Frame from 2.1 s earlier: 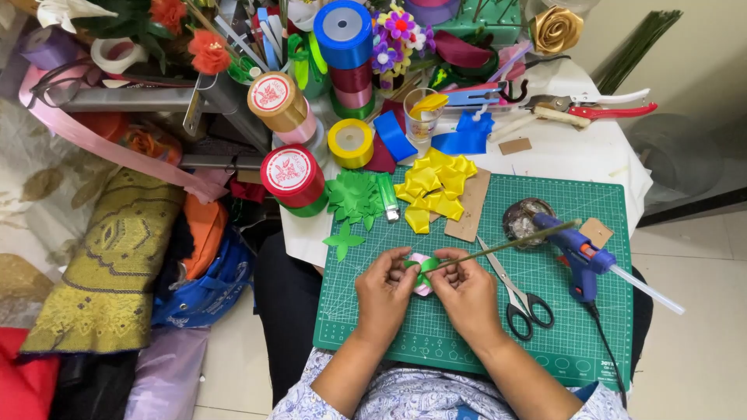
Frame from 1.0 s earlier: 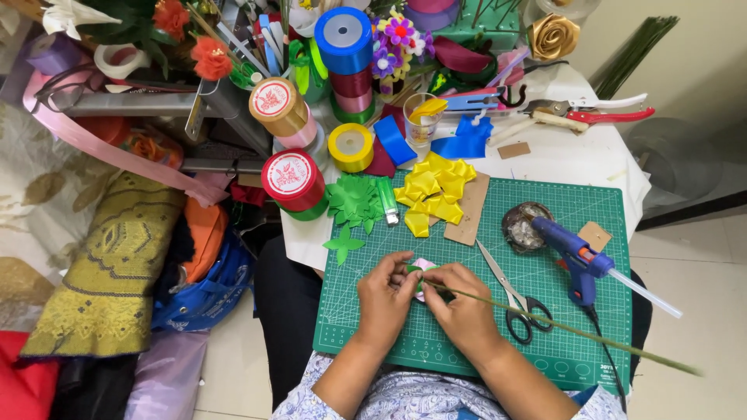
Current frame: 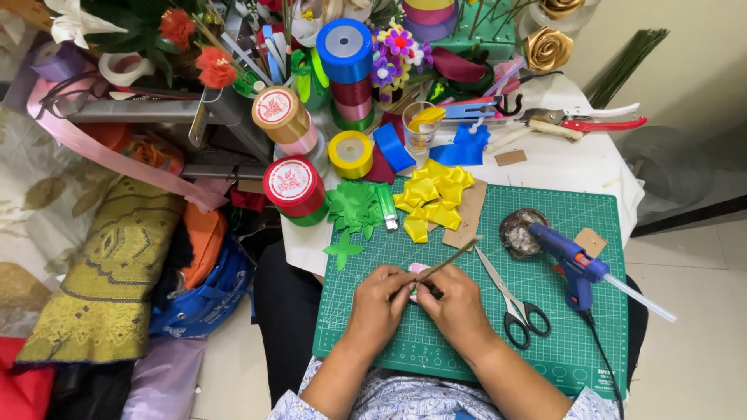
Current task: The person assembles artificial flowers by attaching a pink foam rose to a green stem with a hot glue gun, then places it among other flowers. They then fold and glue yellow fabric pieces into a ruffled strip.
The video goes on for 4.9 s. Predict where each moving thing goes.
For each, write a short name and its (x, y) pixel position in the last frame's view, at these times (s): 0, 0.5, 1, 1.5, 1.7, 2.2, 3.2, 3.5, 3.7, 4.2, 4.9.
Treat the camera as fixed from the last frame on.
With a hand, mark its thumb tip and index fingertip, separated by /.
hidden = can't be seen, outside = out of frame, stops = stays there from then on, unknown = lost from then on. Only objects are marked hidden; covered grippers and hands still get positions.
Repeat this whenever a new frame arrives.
pink rose with green sepals and stem: (417, 280) (418, 283) (421, 276) (436, 224) (416, 160) (424, 141) (399, 365) (473, 379) (489, 389) (468, 408) (436, 415)
left hand: (411, 285)/(418, 273) (409, 283)/(416, 274) (404, 281)/(404, 270) (438, 244)/(435, 248) (423, 188)/(421, 184) (412, 178)/(423, 178) (393, 414)/(377, 290) (474, 394)/(448, 295) (494, 407)/(473, 310) outside/(475, 355) outside/(445, 398)
right hand: (417, 288)/(413, 274) (420, 288)/(418, 277) (424, 283)/(424, 275) (436, 249)/(442, 233) (455, 239)/(457, 225) (465, 284)/(446, 273) (467, 268)/(461, 246) (543, 360)/(512, 335) (545, 377)/(514, 370) (487, 366)/(487, 381) (603, 339)/(623, 336)

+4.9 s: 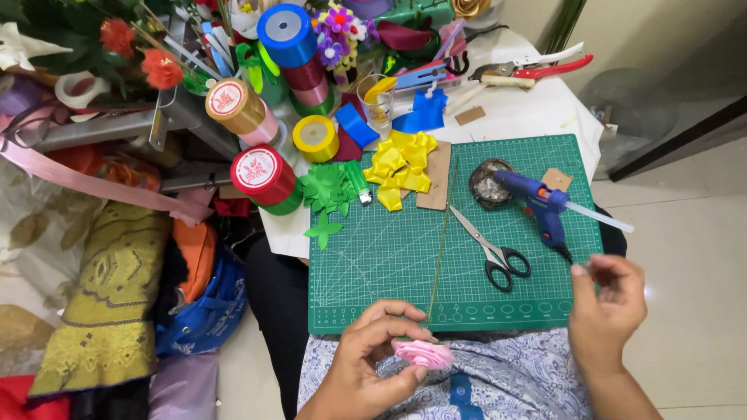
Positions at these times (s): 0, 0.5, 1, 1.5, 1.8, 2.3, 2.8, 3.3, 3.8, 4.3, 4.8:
pink rose with green sepals and stem: (423, 354) (418, 345) (425, 349) (462, 343) (467, 347) (466, 354) (467, 357) (468, 358) (444, 334) (435, 327) (440, 332)
blue hot glue gun: (540, 199) (541, 198) (558, 199) (626, 311) (635, 365) (593, 373) (576, 377) (573, 377) (612, 360) (579, 358) (565, 354)
left hand: (427, 364)/(430, 338) (421, 357)/(422, 301) (428, 366)/(410, 316) (467, 355)/(465, 291) (471, 362)/(468, 294) (468, 368)/(464, 296) (468, 371)/(467, 301) (469, 373)/(467, 303) (447, 350)/(431, 283) (436, 341)/(416, 279) (443, 348)/(424, 284)
right hand: (580, 267)/(597, 259) (542, 234)/(563, 213) (542, 217)/(546, 206) (617, 329)/(598, 302) (616, 386)/(599, 343) (588, 395)/(584, 364) (573, 402)/(566, 372) (569, 403)/(567, 369) (581, 391)/(579, 355) (572, 381)/(566, 344) (560, 378)/(555, 344)

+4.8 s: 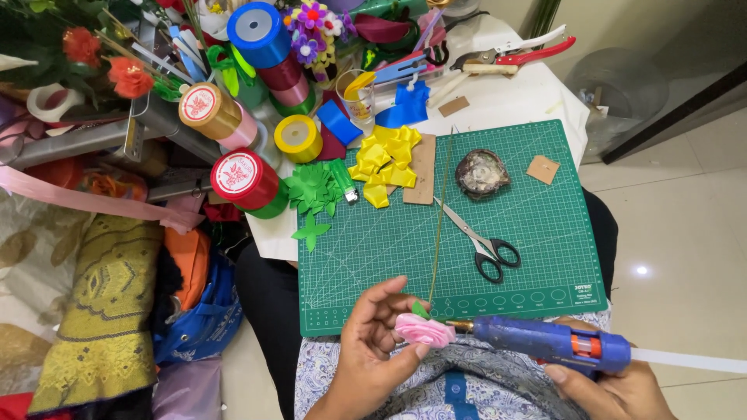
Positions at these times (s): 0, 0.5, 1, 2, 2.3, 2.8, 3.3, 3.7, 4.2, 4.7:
pink rose with green sepals and stem: (424, 329) (426, 342) (426, 342) (421, 338) (404, 323) (399, 314) (398, 310) stops
blue hot glue gun: (553, 343) (549, 356) (551, 358) (571, 349) (568, 350) (531, 346) (519, 345) (518, 344) (516, 347) (526, 344)
left hand: (427, 345)/(406, 281) (426, 355)/(411, 296) (424, 356)/(412, 298) (422, 352)/(405, 290) (400, 332)/(390, 274) (391, 321)/(388, 270) (390, 316)/(389, 269) stops
right hand: (551, 366)/(546, 332) (543, 378)/(538, 345) (544, 379)/(538, 349) (558, 371)/(549, 330) (562, 377)/(550, 334) (523, 369)/(515, 333) (511, 368)/(503, 333) (508, 367)/(503, 332) (506, 370)/(503, 334) (513, 367)/(512, 332)

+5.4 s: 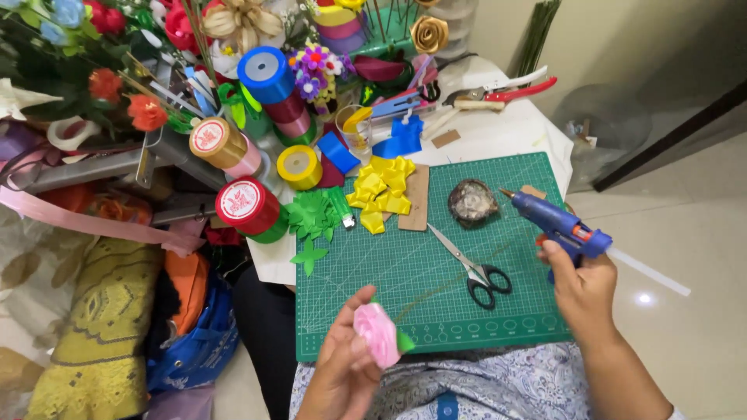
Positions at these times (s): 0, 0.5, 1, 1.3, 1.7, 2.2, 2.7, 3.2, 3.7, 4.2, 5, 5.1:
pink rose with green sepals and stem: (378, 335) (276, 404) (377, 384) (383, 385) (386, 371) (411, 363) (413, 356) (417, 343) (416, 359) (408, 368) stops
blue hot glue gun: (563, 228) (513, 209) (514, 216) stops
left hand: (369, 340)/(373, 291) (247, 404)/(278, 338) (375, 399)/(354, 316) (379, 397)/(372, 320) (386, 388)/(386, 330) (423, 377)/(401, 340) (411, 363)/(406, 345) (418, 370)/(375, 306) (420, 368)/(388, 302) (421, 382)/(375, 291) (421, 377)/(369, 306) (419, 376)/(370, 305)
right hand: (551, 241)/(550, 235) (507, 225)/(512, 232) (535, 264)/(571, 217) (574, 264)/(603, 223) (501, 349)/(488, 302) (430, 379)/(430, 342) (430, 352)/(432, 340) (439, 336)/(443, 326) (431, 361)/(445, 323) (434, 370)/(430, 331) (426, 370)/(434, 321) (428, 368)/(437, 323)

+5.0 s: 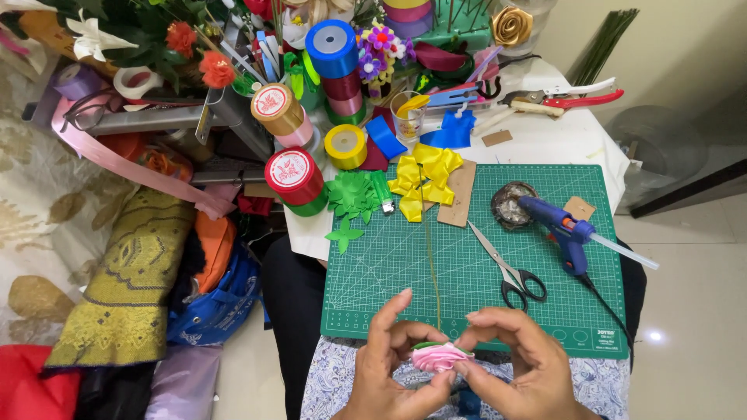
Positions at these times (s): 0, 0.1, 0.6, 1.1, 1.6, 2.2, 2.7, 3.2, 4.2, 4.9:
pink rose with green sepals and stem: (440, 357) (439, 355) (436, 347) (442, 354) (447, 358) (456, 369) stops
blue hot glue gun: (564, 226) (564, 226) (564, 226) (564, 226) (564, 226) (564, 226) (571, 231) (580, 389) (564, 387) (562, 385)
left hand: (453, 371)/(410, 293) (451, 369)/(410, 292) (448, 365)/(399, 297) (446, 371)/(431, 330) (448, 364)/(448, 346) (461, 381)/(460, 362) stops
right hand: (459, 365)/(472, 318) (460, 364)/(475, 320) (461, 356)/(480, 316) (458, 364)/(457, 342) (458, 371)/(453, 341) (573, 276)/(615, 255) (559, 247)/(557, 242) (576, 413)/(558, 373) (563, 403)/(557, 382) (562, 404)/(553, 383)

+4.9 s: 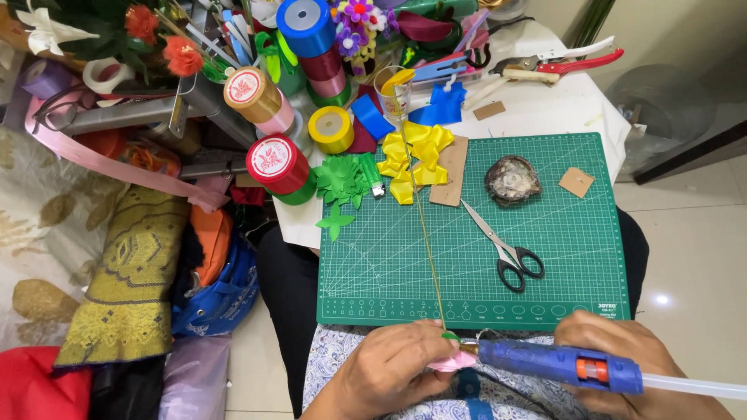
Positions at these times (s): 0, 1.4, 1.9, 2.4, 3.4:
pink rose with green sepals and stem: (452, 358) (450, 341) (438, 332) (439, 320) (421, 278)
blue hot glue gun: (560, 366) (559, 195) (562, 199) stops
left hand: (456, 364)/(451, 350) (459, 350)/(431, 285) (451, 347)/(442, 323) (450, 333)/(438, 303) (424, 284)/(416, 267)
right hand: (562, 383)/(554, 362) (553, 208)/(560, 222) (550, 224)/(566, 211) (514, 322)/(520, 285) (448, 227)/(451, 188)

